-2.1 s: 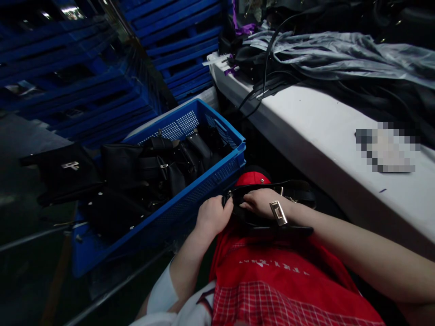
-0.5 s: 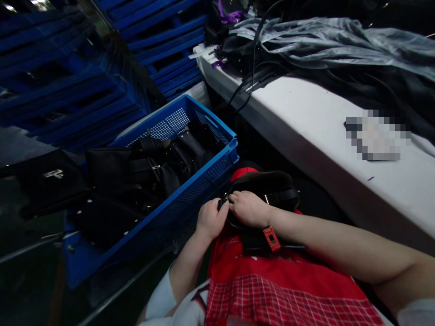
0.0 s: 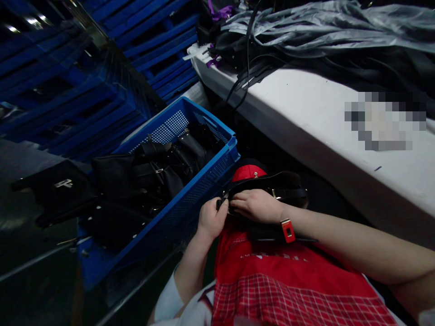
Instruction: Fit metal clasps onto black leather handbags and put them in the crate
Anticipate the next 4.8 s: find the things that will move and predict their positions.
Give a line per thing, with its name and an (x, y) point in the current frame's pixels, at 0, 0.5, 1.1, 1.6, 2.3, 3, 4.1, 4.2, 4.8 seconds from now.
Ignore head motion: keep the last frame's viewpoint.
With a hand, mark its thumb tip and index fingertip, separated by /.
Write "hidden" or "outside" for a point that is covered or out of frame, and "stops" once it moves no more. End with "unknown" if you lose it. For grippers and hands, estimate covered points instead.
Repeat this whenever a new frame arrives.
black leather handbag with metal clasp: (266, 205) (267, 203) (266, 200) (268, 200) (269, 208) (264, 216) (270, 193) (269, 189) (266, 187)
left hand: (226, 200)/(223, 213) (226, 199)/(222, 212) (225, 198)/(222, 211) (227, 197)/(226, 209) (228, 201)/(225, 214) (233, 216)/(228, 227) (221, 214)/(231, 210) (230, 217)/(239, 214) (257, 228)/(256, 225)
right hand: (236, 211)/(231, 207) (239, 208)/(236, 206) (234, 211)/(234, 210) (240, 206)/(235, 203) (242, 212)/(240, 211) (262, 203)/(262, 222) (291, 170)/(288, 166) (290, 170)/(289, 167) (279, 170)/(275, 169)

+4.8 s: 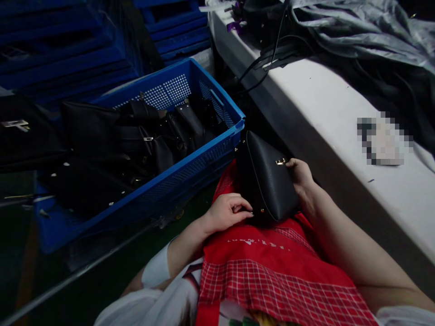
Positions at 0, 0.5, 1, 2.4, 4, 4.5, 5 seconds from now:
black leather handbag with metal clasp: (266, 177) (266, 178) (276, 185) (268, 183) (255, 181) (254, 176) (242, 181)
left hand: (253, 215)/(252, 212) (251, 217)/(245, 216) (220, 163)/(221, 162) (224, 170)/(221, 174) (213, 165)/(216, 163) (235, 175)/(231, 167) unknown
right hand: (284, 163)/(279, 162) (279, 155)/(275, 156) (277, 155)/(277, 157) (254, 163)/(257, 169) (243, 206)/(248, 212) (244, 202)/(248, 197) (258, 214)/(249, 187)

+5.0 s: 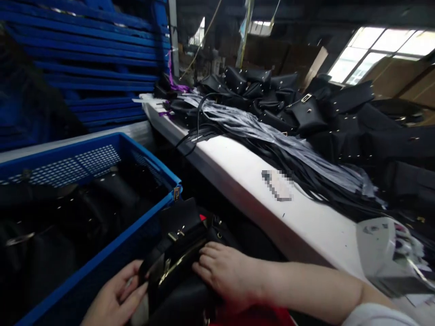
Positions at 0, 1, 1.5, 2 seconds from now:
black leather handbag with metal clasp: (185, 267) (181, 282) (194, 268) (205, 274)
right hand: (211, 312)/(195, 272) (194, 324)/outside (215, 286)/(222, 297) (220, 319)/(213, 323)

